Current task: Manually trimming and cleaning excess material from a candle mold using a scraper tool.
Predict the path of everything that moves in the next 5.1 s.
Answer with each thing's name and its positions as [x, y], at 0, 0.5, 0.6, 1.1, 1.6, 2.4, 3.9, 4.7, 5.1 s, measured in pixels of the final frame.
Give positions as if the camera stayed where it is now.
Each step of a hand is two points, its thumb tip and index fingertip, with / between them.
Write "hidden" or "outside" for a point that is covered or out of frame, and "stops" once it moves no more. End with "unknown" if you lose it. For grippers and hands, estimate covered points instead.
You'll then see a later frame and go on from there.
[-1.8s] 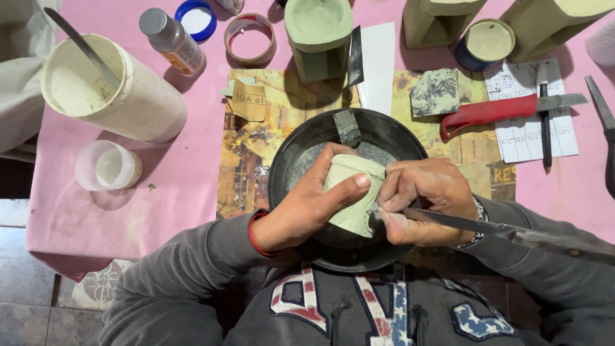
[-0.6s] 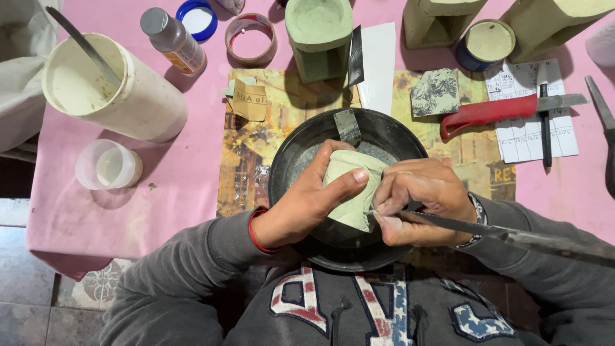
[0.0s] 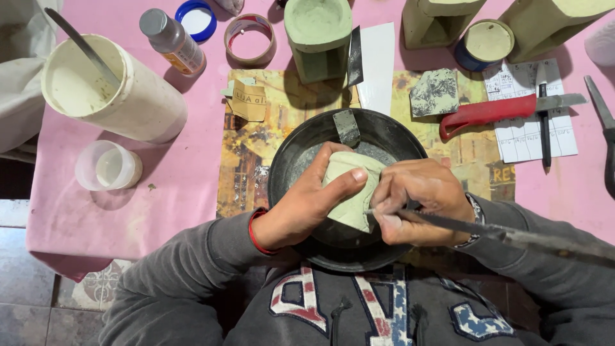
pale green candle mold: [353, 190] [353, 190] [352, 191] [352, 186] [354, 187] [338, 164] [354, 191] [354, 196] [356, 201]
long serrated knife with wooden handle: [502, 235] [499, 240] [499, 241] [498, 230] [514, 219] [461, 274] [515, 246] [490, 267] [485, 274]
left hand: [358, 174]/[357, 159] [357, 171]/[358, 160] [357, 170]/[357, 157] [353, 166]/[355, 156] [359, 170]/[359, 155] [346, 155]/[334, 121] [362, 231]/[372, 163] [366, 236]/[364, 165] [369, 240]/[366, 173]
right hand: [379, 223]/[399, 208] [379, 225]/[397, 209] [380, 224]/[398, 210] [380, 215]/[397, 203] [400, 197]/[410, 185] [383, 233]/[383, 227] [398, 210]/[415, 198] [385, 216]/[405, 198] [384, 220]/[410, 203]

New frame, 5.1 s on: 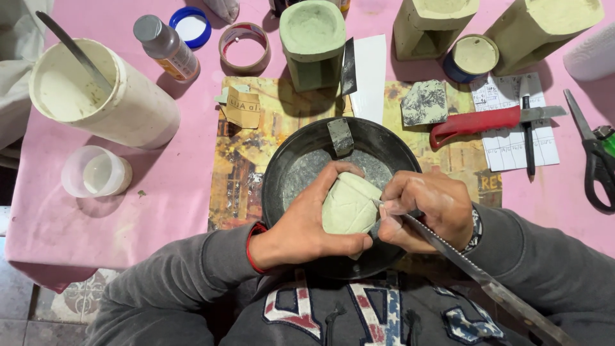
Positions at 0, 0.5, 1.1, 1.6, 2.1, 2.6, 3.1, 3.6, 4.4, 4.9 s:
long serrated knife with wooden handle: [476, 275] [483, 280] [484, 272] [493, 280] [503, 270] [503, 276] [506, 268] [505, 264] [506, 250] [505, 256]
left hand: [364, 244]/[360, 178] [366, 247]/[363, 182] [365, 242]/[360, 177] [365, 246]/[364, 183] [365, 243]/[364, 182] [364, 246]/[366, 185] stops
right hand: [378, 224]/[403, 207] [384, 236]/[409, 221] [380, 225]/[404, 206] [385, 234]/[412, 219] [389, 223]/[412, 213] [388, 233]/[412, 219] [389, 242]/[408, 225] [385, 236]/[405, 225] [388, 231]/[412, 215] [381, 240]/[404, 225]

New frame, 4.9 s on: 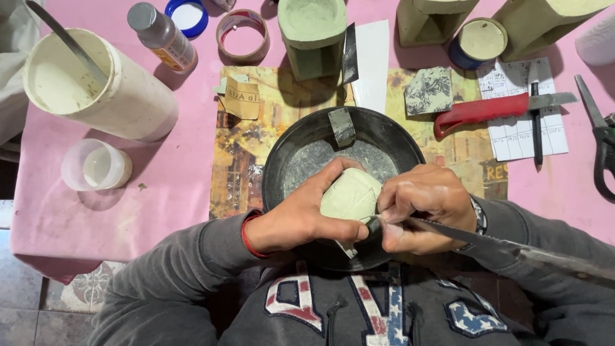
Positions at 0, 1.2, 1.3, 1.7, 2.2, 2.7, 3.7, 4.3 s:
long serrated knife with wooden handle: [509, 248] [510, 242] [511, 243] [513, 244] [496, 261] [506, 265] [511, 252] [508, 244]
right hand: [381, 231]/[404, 217] [384, 231]/[406, 212] [385, 229]/[407, 212] [384, 219]/[407, 203] [381, 212]/[400, 196] [385, 220]/[409, 206] [388, 221]/[414, 208] [384, 228]/[402, 213]

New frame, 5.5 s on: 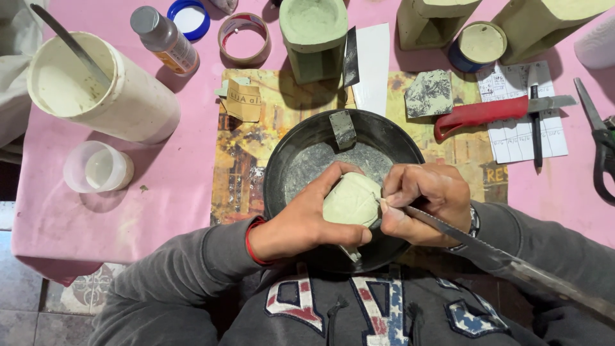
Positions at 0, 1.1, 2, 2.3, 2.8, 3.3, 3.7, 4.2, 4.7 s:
pale green candle mold: [351, 204] [341, 181] [338, 177] [340, 177] [344, 180] [349, 192] [351, 197] stops
long serrated knife with wooden handle: [500, 259] [470, 255] [451, 258] [457, 256] [502, 244] [512, 234] [511, 234] [500, 250] [491, 249]
left hand: [365, 237]/[365, 181] [359, 228]/[345, 150] [356, 217]/[340, 132] [352, 220]/[345, 139] [353, 222]/[343, 142] [358, 234]/[356, 156] [359, 239]/[357, 160] stops
right hand: [383, 219]/[405, 203] [380, 216]/[377, 200] [381, 200]/[383, 186] [406, 205]/[421, 190] [401, 195]/[407, 186] [395, 208]/[413, 197] [398, 205]/[413, 193] [395, 205]/[412, 193] [388, 202]/[406, 191]

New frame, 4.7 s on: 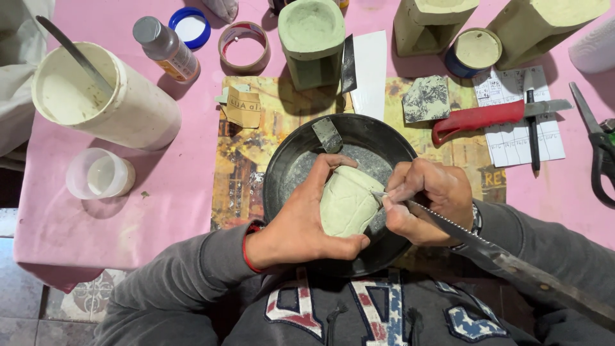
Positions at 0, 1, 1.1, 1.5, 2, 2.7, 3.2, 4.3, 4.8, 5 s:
long serrated knife with wooden handle: [490, 253] [484, 257] [486, 247] [465, 279] [467, 277] [484, 256] [499, 242] [506, 210] [500, 160] [503, 162]
left hand: [363, 242]/[352, 164] [367, 257]/[360, 160] [367, 251]/[357, 159] [361, 238]/[355, 158] [358, 234]/[354, 152] [360, 234]/[351, 155] [363, 233]/[350, 153] [365, 229]/[344, 151] [375, 234]/[341, 153] [375, 235]/[339, 153]
right hand: [387, 206]/[405, 196] [382, 214]/[399, 198] [382, 206]/[399, 192] [371, 227]/[389, 213] [368, 231]/[384, 218] [374, 222]/[387, 205] [402, 201]/[410, 184] [396, 193]/[389, 185] [397, 176]/[387, 180] [397, 174]/[387, 176]

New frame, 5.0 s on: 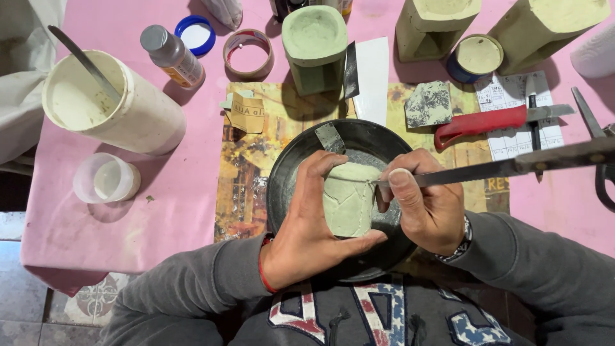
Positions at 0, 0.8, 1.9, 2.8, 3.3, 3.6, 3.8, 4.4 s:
long serrated knife with wooden handle: [504, 167] [497, 182] [489, 166] [488, 171] [479, 169] [476, 176] [475, 179] [481, 173]
right hand: [398, 178]/[388, 180] [389, 185]/[382, 193] [388, 185]/[380, 194] [385, 189]/[378, 201] [380, 193]/[375, 203] [373, 203]/[371, 208] [372, 211]/[370, 220] [385, 203]/[381, 203]

